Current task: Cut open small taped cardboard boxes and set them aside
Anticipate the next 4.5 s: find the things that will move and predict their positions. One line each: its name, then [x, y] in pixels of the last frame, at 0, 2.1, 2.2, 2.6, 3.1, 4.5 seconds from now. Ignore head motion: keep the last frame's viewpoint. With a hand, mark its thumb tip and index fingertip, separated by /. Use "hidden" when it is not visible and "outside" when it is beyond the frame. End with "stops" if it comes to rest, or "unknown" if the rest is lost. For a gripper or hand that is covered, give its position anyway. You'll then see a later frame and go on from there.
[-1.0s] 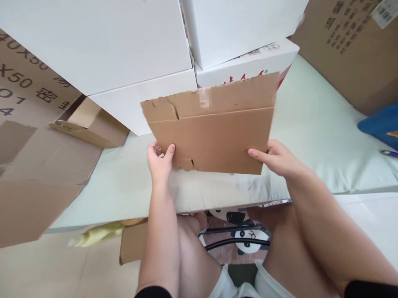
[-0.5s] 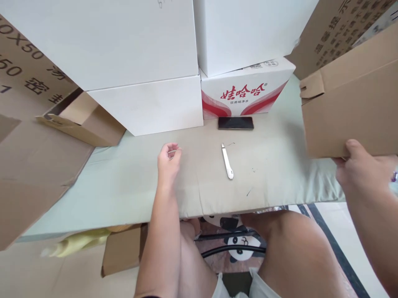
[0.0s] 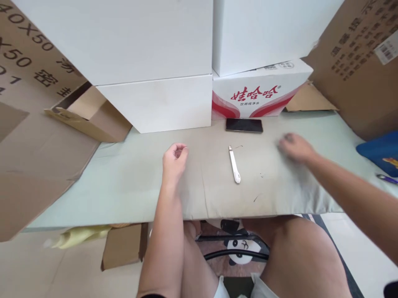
small open brown cardboard box: [93, 115] [100, 120] [97, 126] [77, 158] [205, 168] [213, 170]
left hand: [186, 148]/[186, 149] [87, 123]/[68, 113] unknown
right hand: [288, 130]/[285, 132] [195, 195]/[191, 193] [195, 194]/[191, 193] [197, 192]/[192, 192] [238, 164]/[232, 151] unknown

